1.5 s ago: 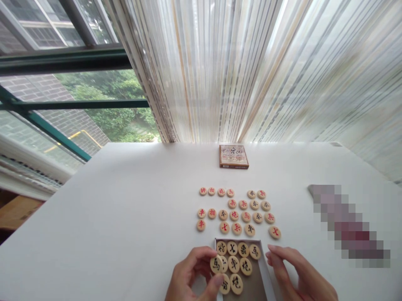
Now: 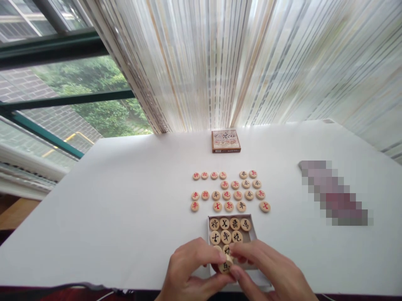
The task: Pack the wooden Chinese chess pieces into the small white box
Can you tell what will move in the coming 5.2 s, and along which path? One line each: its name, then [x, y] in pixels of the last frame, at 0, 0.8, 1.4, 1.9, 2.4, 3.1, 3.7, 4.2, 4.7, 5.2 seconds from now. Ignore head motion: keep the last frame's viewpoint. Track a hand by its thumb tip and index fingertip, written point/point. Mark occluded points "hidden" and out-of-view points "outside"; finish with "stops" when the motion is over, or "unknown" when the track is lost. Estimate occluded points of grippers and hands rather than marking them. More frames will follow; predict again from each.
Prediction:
round wooden chess piece with black horse character: [226, 263] [219, 273] [218, 270] stops
left hand: [233, 276]/[227, 261] [223, 289]/[214, 264] [220, 288]/[214, 264] [223, 292]/[214, 263] [210, 265]/[209, 256] [219, 195]/[224, 194] [241, 168]/[241, 166] [236, 196]/[238, 185] [227, 189]/[227, 181] [225, 174]/[225, 168]
right hand: [240, 265]/[233, 257] [226, 268]/[222, 273] [226, 262]/[227, 276] [245, 253]/[238, 245] [288, 239]/[283, 227] unknown

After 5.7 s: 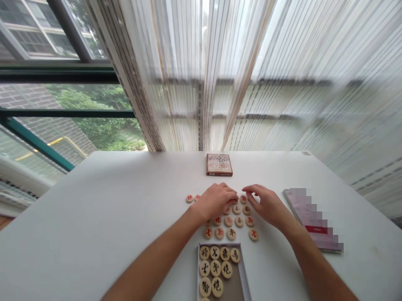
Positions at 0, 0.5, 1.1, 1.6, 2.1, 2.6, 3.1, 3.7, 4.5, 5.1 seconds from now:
round wooden chess piece with black character: [235, 199] [235, 198] [234, 196] [229, 191] [231, 190] [235, 191] [228, 196] [231, 195] [234, 191] [247, 257]
left hand: [235, 201]/[239, 202] [237, 201]/[233, 200] [238, 202]/[235, 198] [231, 195]/[231, 190] [232, 194]/[234, 189] [238, 199]/[241, 192] [194, 192]/[194, 192] [191, 200]/[193, 195] [184, 187]/[185, 190] [185, 187]/[185, 190]
right hand: [248, 194]/[242, 192] [245, 195]/[240, 193] [238, 198]/[236, 198] [240, 191]/[237, 191] [241, 190]/[237, 189] [239, 193]/[238, 188] [229, 204]/[227, 195] [230, 201]/[228, 192] [237, 196]/[234, 190] [249, 262]/[247, 261]

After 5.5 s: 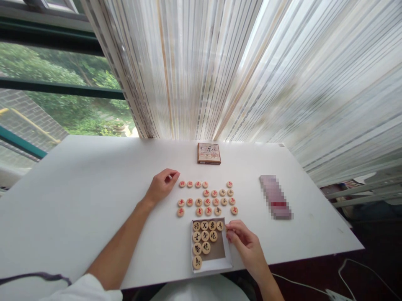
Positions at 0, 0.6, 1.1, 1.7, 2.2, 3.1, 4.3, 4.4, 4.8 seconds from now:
round wooden chess piece with black character: [228, 230] [231, 228] [234, 228] [234, 229] [233, 222] [228, 226] [226, 236] [225, 236] [221, 237]
left hand: [179, 175]/[179, 176] [206, 200]/[207, 198] [221, 228]/[218, 216] [222, 226]/[218, 217] [232, 228]/[232, 221] [229, 227]/[229, 224] [219, 218]/[218, 215] stops
right hand: [230, 231]/[226, 229] [234, 228]/[233, 222] [236, 227]/[234, 223] [236, 227]/[234, 224] [234, 227]/[235, 222] [232, 230]/[233, 225] [229, 238]/[227, 237] [229, 238]/[226, 237] [226, 239]/[222, 235]

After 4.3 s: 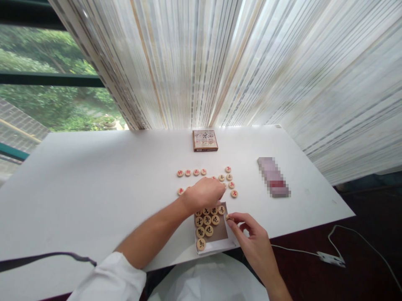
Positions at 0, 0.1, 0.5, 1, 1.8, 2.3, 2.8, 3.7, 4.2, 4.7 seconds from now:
left hand: [220, 202]/[219, 199] [219, 201]/[217, 199] [220, 201]/[216, 200] [226, 216]/[223, 215] [224, 219]/[220, 217] [219, 206]/[218, 206] [216, 198]/[214, 201] [208, 187]/[205, 188] [216, 179]/[215, 178] [216, 181]/[214, 180]
right hand: [231, 220]/[229, 219] [231, 220]/[228, 219] [227, 221]/[223, 218] [232, 217]/[231, 217] [229, 222]/[228, 219] [229, 224]/[227, 224] [228, 223]/[223, 220] [224, 222]/[223, 217] [242, 197]/[235, 188] [244, 187]/[229, 176]

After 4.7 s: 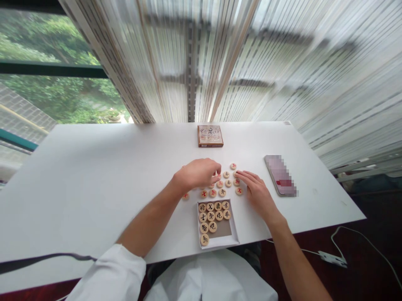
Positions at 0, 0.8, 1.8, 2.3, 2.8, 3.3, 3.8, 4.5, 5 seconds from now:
round wooden chess piece with black character: [236, 175] [252, 204] [232, 232] [223, 235] [211, 222] [216, 221] [229, 232] stops
left hand: [221, 178]/[218, 176] [221, 197]/[219, 198] [216, 236]/[219, 231] [224, 232]/[223, 230] [211, 224]/[210, 215] [217, 228]/[218, 215] [232, 241]/[229, 231] [229, 234]/[232, 235] [230, 235]/[230, 235]
right hand: [249, 184]/[234, 173] [253, 210]/[250, 204] [234, 236]/[234, 228] [230, 245]/[228, 240] [247, 237]/[243, 232] [239, 237]/[235, 225] [243, 226]/[239, 212] [238, 227]/[232, 217] [237, 226]/[231, 218]

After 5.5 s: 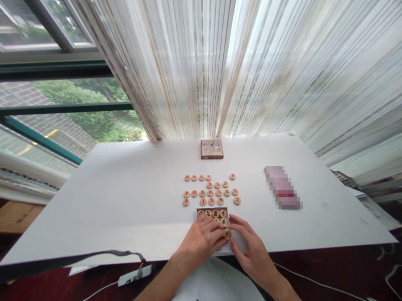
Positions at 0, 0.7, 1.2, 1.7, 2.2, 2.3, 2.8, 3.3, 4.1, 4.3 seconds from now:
left hand: [228, 239]/[226, 238] [208, 235]/[210, 231] [196, 234]/[199, 229] stops
right hand: [234, 238]/[227, 227] [231, 238]/[227, 233] [229, 235]/[226, 230] [233, 236]/[223, 231] [232, 231]/[226, 227] [232, 231]/[223, 223] [229, 231]/[222, 220] [236, 208]/[225, 196] [235, 189]/[215, 184] [231, 191]/[212, 190]

